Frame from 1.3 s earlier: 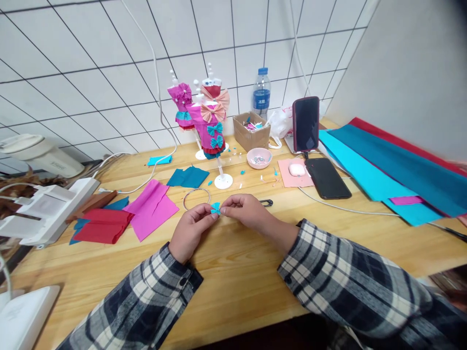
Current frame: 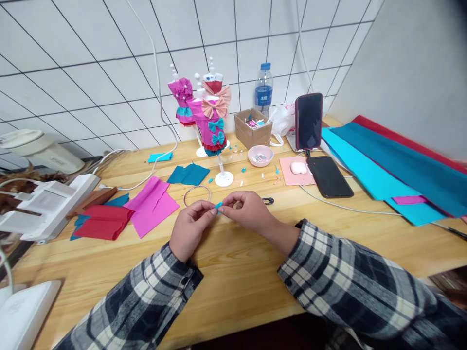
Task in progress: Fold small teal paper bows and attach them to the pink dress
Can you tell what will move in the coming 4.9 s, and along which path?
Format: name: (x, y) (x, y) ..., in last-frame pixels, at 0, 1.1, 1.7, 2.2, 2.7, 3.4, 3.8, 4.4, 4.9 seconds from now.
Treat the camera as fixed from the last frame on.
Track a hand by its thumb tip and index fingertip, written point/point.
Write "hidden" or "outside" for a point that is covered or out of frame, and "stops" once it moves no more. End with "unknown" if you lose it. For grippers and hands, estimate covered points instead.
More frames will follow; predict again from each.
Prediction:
small teal paper bow: (218, 206) (220, 209) (220, 209) (217, 208) (220, 209) (217, 220) (225, 219) (220, 222) (220, 222)
thin tape roll: (197, 196) (197, 196) (197, 196) (197, 196) (197, 196) (197, 196) (197, 196) (216, 202) (203, 202)
left hand: (218, 211)/(216, 212) (221, 210)/(221, 204) (220, 208)/(218, 208) (224, 212)/(220, 212) (224, 213)/(223, 213) (205, 216)/(214, 217) (192, 213)/(194, 204) (207, 218)/(211, 216) (210, 218)/(216, 217)
right hand: (219, 209)/(223, 209) (220, 205)/(223, 207) (221, 205)/(221, 204) (221, 206)/(222, 204) (222, 206)/(224, 209) (221, 217)/(218, 217) (232, 214)/(227, 215) (231, 202)/(217, 183) (213, 217)/(214, 202)

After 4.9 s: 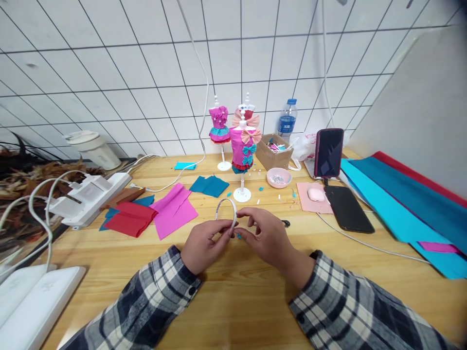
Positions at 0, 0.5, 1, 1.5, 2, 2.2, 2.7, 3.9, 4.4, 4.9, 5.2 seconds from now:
thin tape roll: (226, 214) (223, 220) (222, 220) (223, 220) (225, 220) (228, 223) (205, 204) (210, 209) stops
left hand: (232, 231)/(237, 230) (233, 234)/(238, 232) (233, 234)/(239, 232) (232, 232)/(238, 232) (231, 231)/(234, 233) (231, 231)/(234, 236) (203, 206)/(210, 210) (230, 227)/(240, 224) (237, 232)/(244, 232) (234, 230)/(236, 235) (232, 231)/(237, 234)
right hand: (236, 231)/(238, 216) (239, 234)/(238, 225) (240, 232)/(237, 222) (240, 227)/(237, 217) (243, 226)/(242, 228) (244, 227)/(241, 233) (248, 231)/(243, 236) (241, 229)/(237, 225) (242, 228)/(241, 229) (239, 231)/(234, 232) (238, 232)/(232, 231)

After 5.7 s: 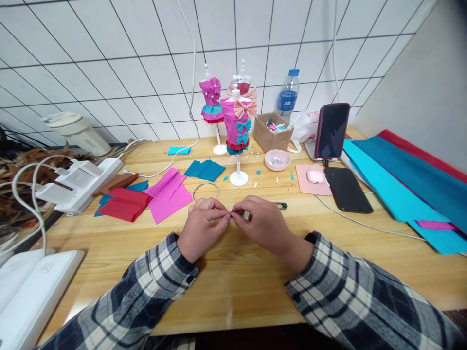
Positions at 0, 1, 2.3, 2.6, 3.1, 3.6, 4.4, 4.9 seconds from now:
left hand: (229, 214)/(232, 220) (230, 214)/(233, 219) (231, 211)/(238, 213) (232, 211)/(240, 214) (225, 208)/(234, 208) (228, 211)/(235, 210) (232, 212)/(236, 215) (234, 211)/(233, 207)
right hand: (235, 214)/(233, 215) (234, 215)/(234, 216) (250, 186)/(251, 186) (302, 105)/(292, 90) (280, 152)/(279, 143) (233, 207)/(233, 205) (235, 209)/(234, 211) (240, 201)/(241, 202)

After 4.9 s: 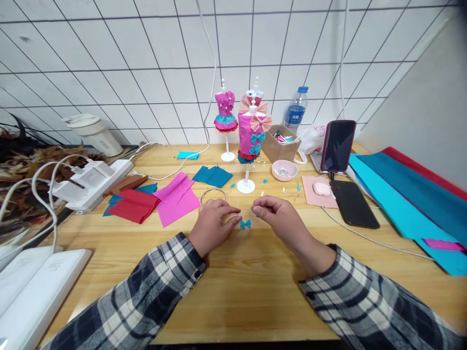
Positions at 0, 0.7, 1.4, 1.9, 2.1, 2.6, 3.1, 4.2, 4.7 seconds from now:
small teal paper bow: (245, 224) (242, 214) (245, 216) (240, 219) (239, 222) (240, 221) (239, 221) (245, 210) (239, 215)
left hand: (242, 218)/(241, 214) (236, 216)/(236, 217) (229, 207)/(237, 217) (239, 216)/(236, 224) (240, 218)/(237, 226) (240, 217)/(239, 224) (240, 221)/(239, 222) (232, 216)/(240, 207) (242, 220)/(237, 226)
right hand: (251, 209)/(251, 209) (251, 210)/(263, 180) (249, 215)/(262, 184) (249, 220)/(245, 210) (247, 228)/(239, 223) (246, 228)/(240, 221) (248, 225)/(239, 223) (254, 210)/(254, 210) (244, 217)/(245, 215)

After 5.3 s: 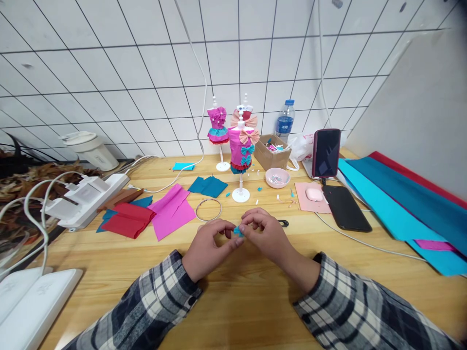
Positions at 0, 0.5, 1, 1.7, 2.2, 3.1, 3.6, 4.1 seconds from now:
small teal paper bow: (238, 231) (236, 226) (247, 208) (248, 183) (243, 155) (240, 159) (245, 158) (246, 157)
mini mannequin in pink dress with teal bows: (242, 151) (242, 151) (242, 151) (242, 155) (239, 153) (243, 157) (244, 160) (247, 159)
left hand: (241, 238)/(236, 236) (234, 229)/(231, 234) (230, 210)/(230, 201) (247, 191)/(249, 191) (250, 192)/(253, 191) (248, 193)/(251, 194) stops
right hand: (241, 227)/(241, 229) (239, 222)/(237, 219) (250, 208)/(252, 209) (254, 183)/(252, 182) (248, 153)/(251, 154) (247, 158)/(247, 157) (253, 155)/(253, 156) (257, 154)/(267, 152)

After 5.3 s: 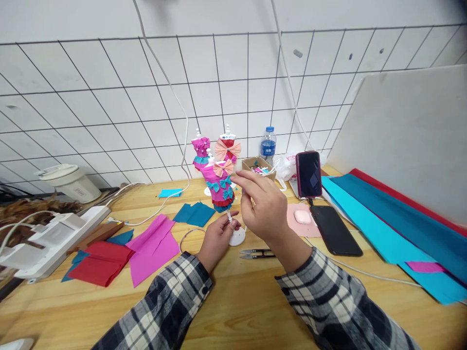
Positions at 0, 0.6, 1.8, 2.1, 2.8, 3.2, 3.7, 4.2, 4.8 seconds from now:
black thread snips: (258, 254) (258, 254) (257, 249) (258, 250) (257, 236) (257, 234) (258, 233) (265, 230) (256, 248)
red paper piece: (101, 263) (101, 263) (111, 256) (105, 273) hidden hidden (94, 264) stops
dark teal creased paper piece: (194, 214) (194, 214) (194, 214) (194, 214) (194, 214) (194, 214) (200, 213) (182, 214) (153, 216)
dark teal long paper piece: (121, 238) (121, 238) (121, 238) (115, 251) hidden hidden (76, 266) stops
left hand: (236, 222)/(240, 217) (233, 217)/(235, 210) (108, 247)/(103, 246) (98, 253)/(91, 243) unknown
right hand: (247, 193)/(230, 177) (262, 242)/(256, 240) (265, 245)/(263, 245) (265, 246)/(263, 246) (262, 233)/(256, 235) (263, 231)/(256, 232) (263, 231)/(257, 232) (259, 233)/(257, 232) (252, 250)/(249, 254)

